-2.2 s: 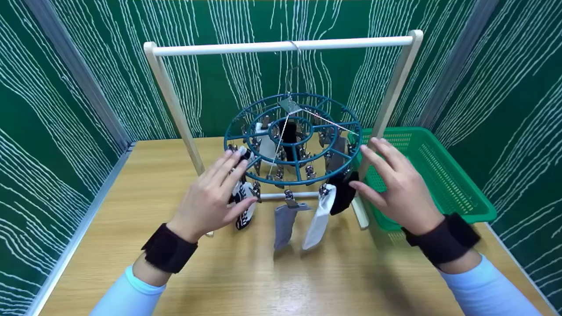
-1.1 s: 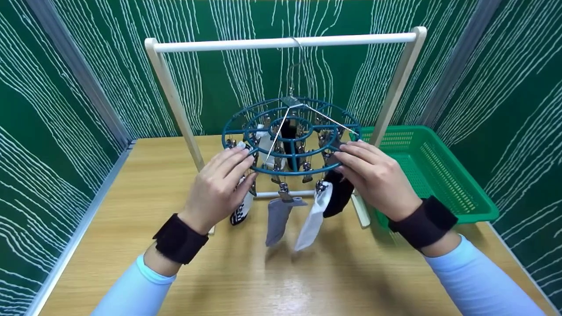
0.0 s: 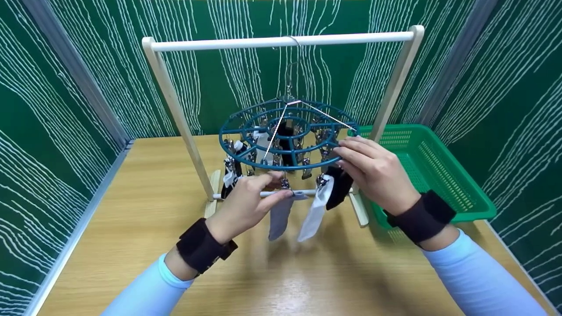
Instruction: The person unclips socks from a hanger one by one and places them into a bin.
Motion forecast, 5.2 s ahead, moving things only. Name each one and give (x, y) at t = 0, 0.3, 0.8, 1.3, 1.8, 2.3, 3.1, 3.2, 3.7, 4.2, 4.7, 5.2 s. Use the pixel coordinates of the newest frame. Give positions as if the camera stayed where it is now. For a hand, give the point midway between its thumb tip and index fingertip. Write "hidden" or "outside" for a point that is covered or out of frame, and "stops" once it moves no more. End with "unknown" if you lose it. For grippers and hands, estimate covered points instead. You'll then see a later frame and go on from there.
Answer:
gray sock: (280, 216) (280, 216) (280, 216) (280, 216) (280, 216) (280, 216) (280, 216) (285, 214) (287, 215) (289, 220) (291, 222) (298, 225)
right hand: (349, 156) (351, 156) (351, 160) (356, 172) (335, 209) (318, 210) (296, 207) (295, 206) (298, 207) (302, 209) (303, 212) (309, 221)

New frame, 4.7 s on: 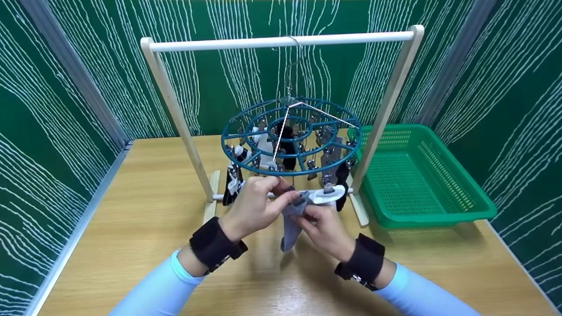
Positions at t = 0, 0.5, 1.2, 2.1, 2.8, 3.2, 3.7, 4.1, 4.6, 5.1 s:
gray sock: (292, 222) (299, 226) (322, 224) (372, 174) (409, 142) (408, 144) (400, 160) (395, 173) (390, 190) (392, 197)
right hand: (303, 212) (309, 221) (333, 220) (385, 167) (424, 142) (422, 138) (409, 149) (406, 168) (399, 174) (396, 183)

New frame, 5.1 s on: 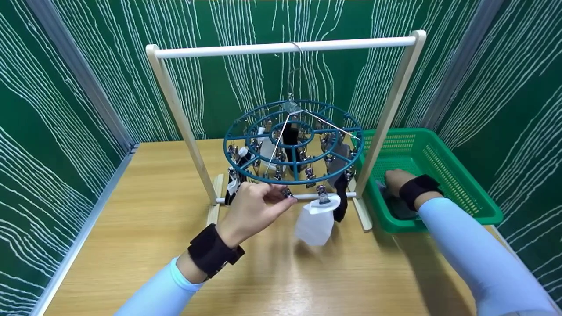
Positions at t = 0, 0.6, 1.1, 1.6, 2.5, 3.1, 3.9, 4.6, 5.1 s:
left hand: (303, 197) (301, 197) (299, 196) (298, 197) (297, 196) (292, 193) (298, 175) (281, 172) (281, 173)
right hand: (400, 187) (395, 172) (409, 145) (423, 130) (366, 163) (352, 168) (343, 171) stops

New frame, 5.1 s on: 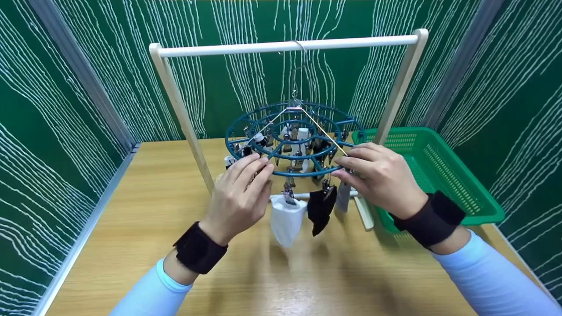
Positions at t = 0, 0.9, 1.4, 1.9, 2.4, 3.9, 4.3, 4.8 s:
white sock: (286, 219) (286, 219) (286, 219) (286, 219) (286, 219) (297, 212) stops
left hand: (283, 171) (301, 189) (303, 196) (305, 194) (306, 193) (307, 191) (306, 193) (302, 194)
right hand: (345, 167) (345, 166) (347, 167) (351, 172) (334, 206) (309, 216) (309, 215) (313, 219)

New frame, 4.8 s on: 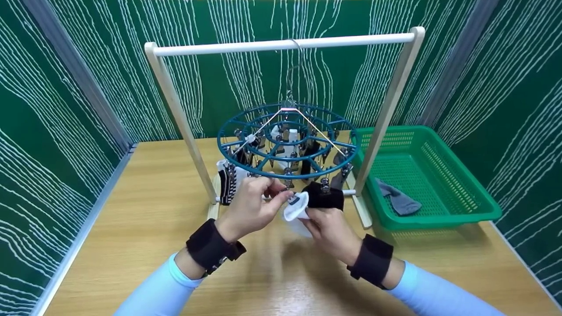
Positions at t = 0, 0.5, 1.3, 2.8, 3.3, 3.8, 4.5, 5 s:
white sock: (297, 213) (305, 227) (345, 199) (409, 144) (407, 148) (392, 165) (382, 182) (390, 188)
right hand: (311, 217) (321, 216) (363, 182) (429, 131) (428, 136) (414, 156) (398, 180) (403, 177)

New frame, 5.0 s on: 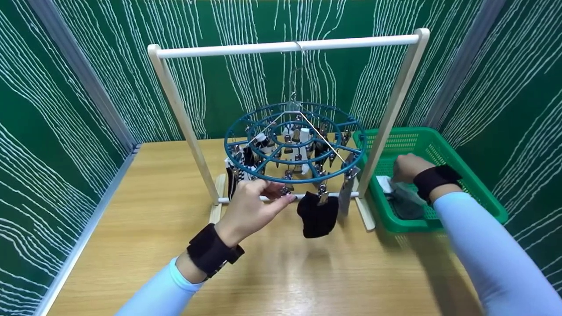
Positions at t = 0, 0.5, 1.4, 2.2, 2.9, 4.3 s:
left hand: (302, 193) (300, 193) (300, 193) (297, 192) (292, 188) (278, 164)
right hand: (406, 179) (405, 157) (401, 147) (367, 158) (362, 157) (350, 164)

